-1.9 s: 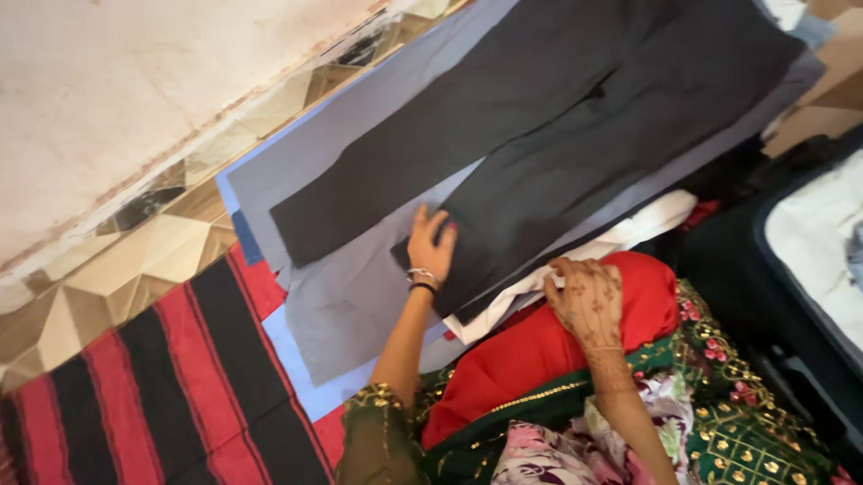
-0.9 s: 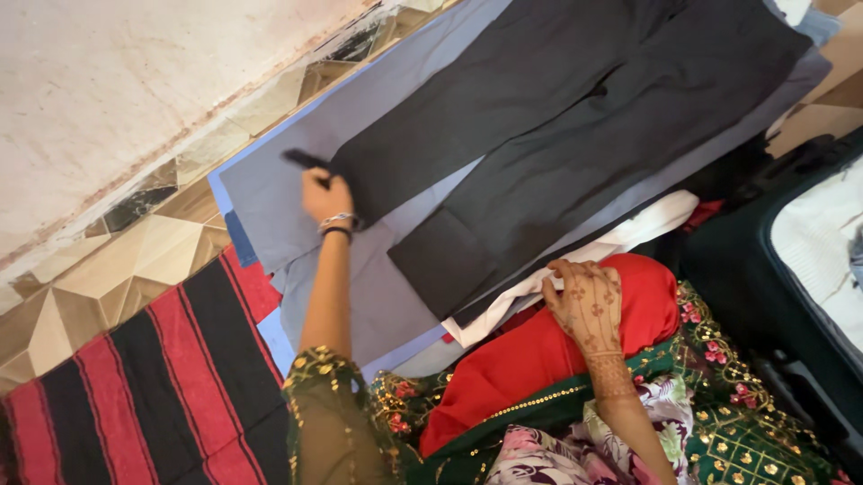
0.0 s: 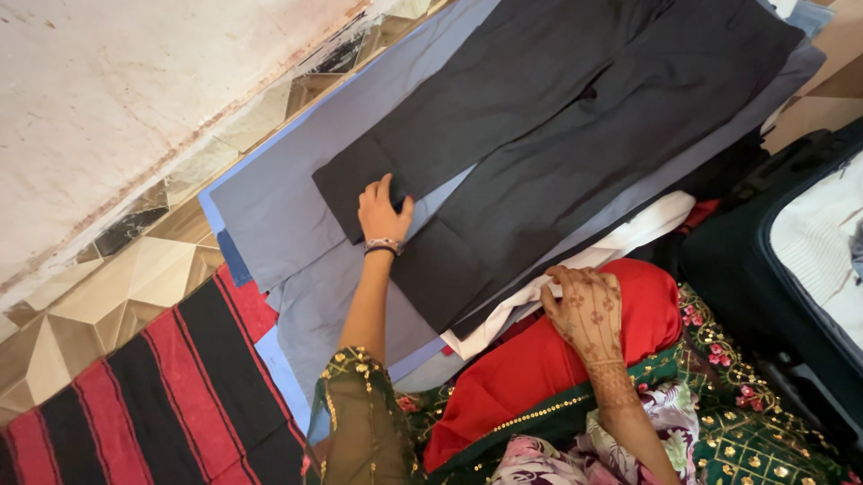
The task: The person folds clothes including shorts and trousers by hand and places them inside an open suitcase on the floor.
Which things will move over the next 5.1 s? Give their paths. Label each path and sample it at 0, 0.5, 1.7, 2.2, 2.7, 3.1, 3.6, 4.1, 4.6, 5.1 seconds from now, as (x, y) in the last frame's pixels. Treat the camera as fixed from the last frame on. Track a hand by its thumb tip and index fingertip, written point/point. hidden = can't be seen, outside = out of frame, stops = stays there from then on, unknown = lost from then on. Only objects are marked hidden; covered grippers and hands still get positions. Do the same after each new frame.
black trousers: (569, 115) (572, 116) (584, 124) (582, 127) (589, 121) (585, 116) (591, 107) (589, 89) (540, 137) (538, 151)
left hand: (406, 200)/(386, 178) (384, 189)/(355, 180) (461, 113)/(447, 106) (397, 293)/(390, 299) (439, 243)/(432, 244) (521, 190)/(507, 185) (406, 156)/(396, 165) (416, 151)/(402, 138) (358, 210)/(342, 196) (416, 293)/(411, 298)
right hand: (548, 285)/(550, 274) (548, 285)/(552, 274) (548, 287)/(552, 276) (543, 282)/(551, 270) (544, 294)/(550, 283) (547, 293)/(552, 284) (509, 267)/(515, 246) (503, 255)/(505, 242) (458, 330)/(467, 327) (488, 294)/(499, 267)

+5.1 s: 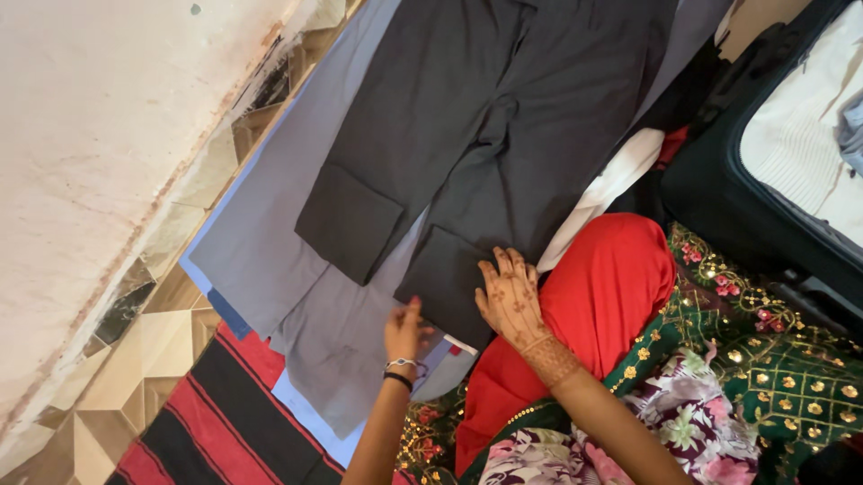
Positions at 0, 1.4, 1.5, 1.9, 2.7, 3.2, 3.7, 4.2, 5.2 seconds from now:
black trousers: (492, 128) (492, 108) (497, 104) (490, 100) (493, 98) (501, 102) (494, 104) (502, 98) (473, 126)
left hand: (413, 303)/(411, 307) (429, 212)/(429, 221) (448, 184)/(450, 191) (363, 248)/(356, 248) (369, 133)/(323, 128) (380, 154)/(352, 150) (376, 168)/(377, 177) (400, 185)/(396, 192) (366, 189)/(339, 180)
right hand: (480, 290)/(482, 260) (513, 257)/(519, 238) (537, 223)/(538, 206) (514, 227)/(511, 201) (514, 244)/(515, 222) (514, 239)/(518, 217) (504, 228)/(519, 193) (529, 182)/(533, 172) (493, 268)/(486, 263)

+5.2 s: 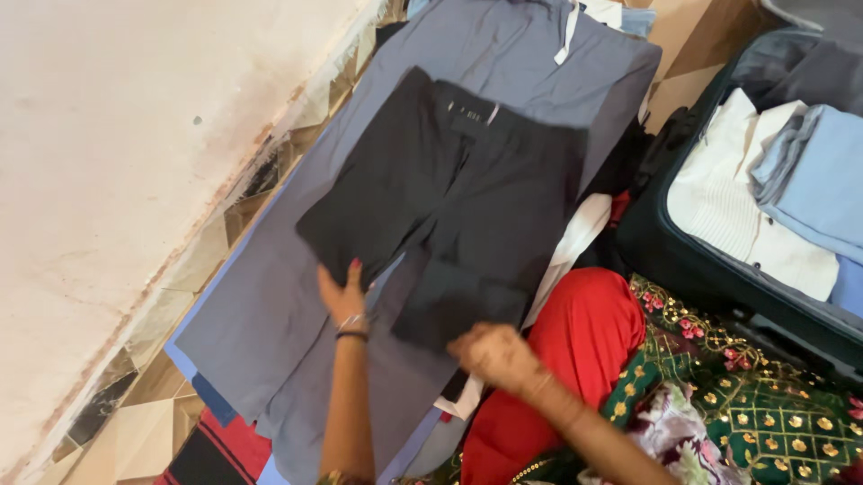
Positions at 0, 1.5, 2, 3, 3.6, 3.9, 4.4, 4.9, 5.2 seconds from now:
black trousers: (452, 202) (447, 236) (460, 228) (458, 236) (448, 228) (447, 226) (445, 226) stops
left hand: (355, 264)/(329, 257) (443, 166)/(443, 163) (480, 177)/(479, 174) (469, 190)/(472, 178) (459, 245)/(449, 229) (455, 252)/(460, 234) (457, 280)/(452, 258) (458, 283)/(437, 256) (461, 285)/(437, 257)
right hand: (482, 333)/(474, 328) (491, 205)/(488, 197) (488, 199)/(492, 191) (494, 195)/(502, 192) (470, 213)/(478, 198) (469, 222)/(455, 208) (459, 240)/(449, 229) (446, 242)/(451, 238) (451, 223)/(455, 220)

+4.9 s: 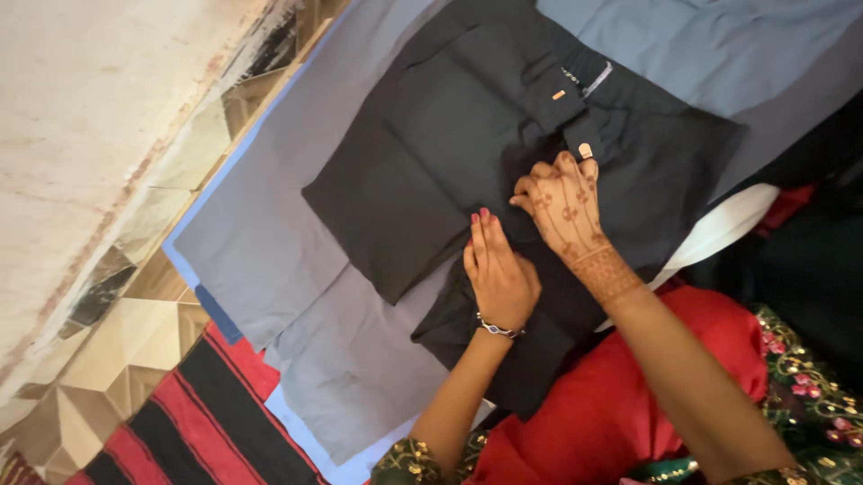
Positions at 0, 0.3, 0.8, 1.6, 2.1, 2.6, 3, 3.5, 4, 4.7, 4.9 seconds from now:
black trousers: (512, 182) (513, 181) (511, 188) (521, 220) (512, 215) (508, 217) (502, 200) (566, 264) (565, 253) (556, 237) (561, 237)
left hand: (518, 256)/(499, 217) (521, 256)/(498, 216) (522, 256)/(498, 217) (433, 316)/(408, 304) (431, 312)/(422, 307) (325, 250)/(331, 258) (324, 182)/(311, 187) (474, 380)/(507, 362) (531, 413)/(542, 386) (525, 404)/(544, 375) (518, 406)/(541, 376)
right hand: (514, 198)/(522, 193) (528, 175)/(533, 171) (580, 178)/(590, 170) (531, 331)/(560, 311) (543, 338)/(561, 308) (544, 319)/(556, 310) (554, 315)/(559, 306) (665, 281)/(652, 277) (668, 291)/(653, 286) (648, 213)/(642, 206) (747, 137)/(756, 137)

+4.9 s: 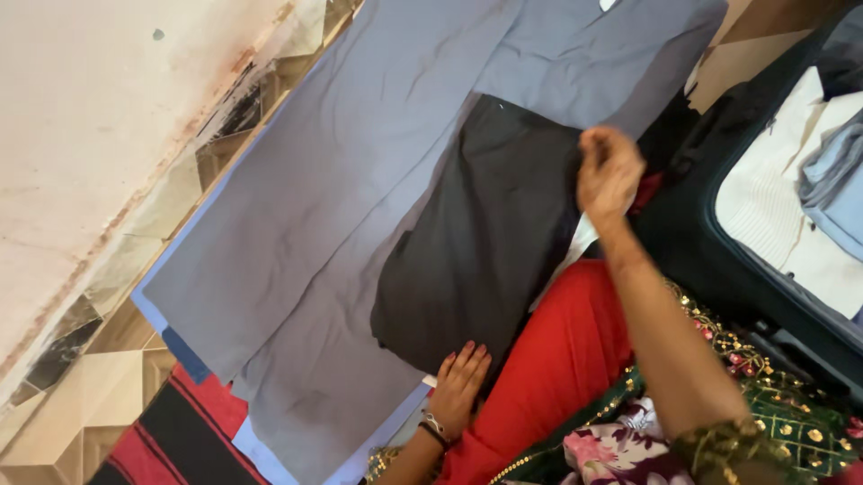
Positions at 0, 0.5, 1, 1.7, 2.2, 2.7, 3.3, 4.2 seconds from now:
black trousers: (485, 236) (491, 230) (496, 232) (448, 174) (452, 213) (456, 218) (439, 210) (406, 217)
left hand: (472, 390)/(486, 355) (475, 382)/(489, 350) (429, 359)/(439, 332) (316, 293)/(332, 271) (454, 289)/(436, 248) (499, 196)/(505, 173) (469, 203)/(488, 177) (459, 202)/(434, 183)
right hand: (583, 138)/(592, 140) (571, 147)/(585, 151) (601, 154)/(608, 167) (599, 176)/(611, 172) (576, 209)/(598, 217) (587, 228)/(594, 200) (554, 212)/(564, 191) (478, 239)/(482, 208)

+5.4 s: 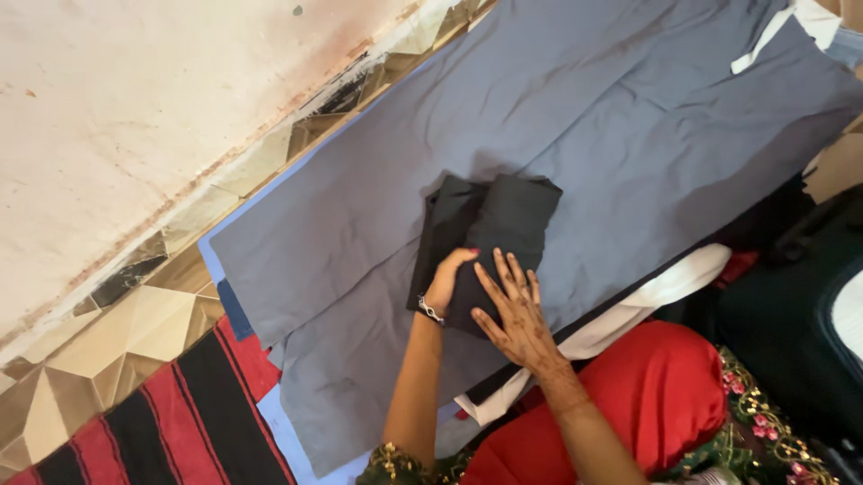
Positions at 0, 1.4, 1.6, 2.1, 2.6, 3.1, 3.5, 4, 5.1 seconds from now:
black trousers: (485, 249) (475, 248) (483, 245) (486, 245) (488, 242) (480, 245) (486, 265) (669, 386) outside
left hand: (464, 240)/(481, 237) (534, 193)/(524, 154) (487, 226)/(475, 196) (473, 245)/(463, 210) (477, 244)/(464, 209) (461, 226)/(432, 196) (452, 290)/(455, 264) (582, 337)/(628, 323) outside
right hand: (470, 309)/(478, 261) (493, 350)/(481, 349) (497, 339)/(494, 334) (492, 337)/(498, 325) (483, 322)/(518, 316) (496, 315)/(505, 288) (502, 349)/(508, 307) outside/(601, 480) outside

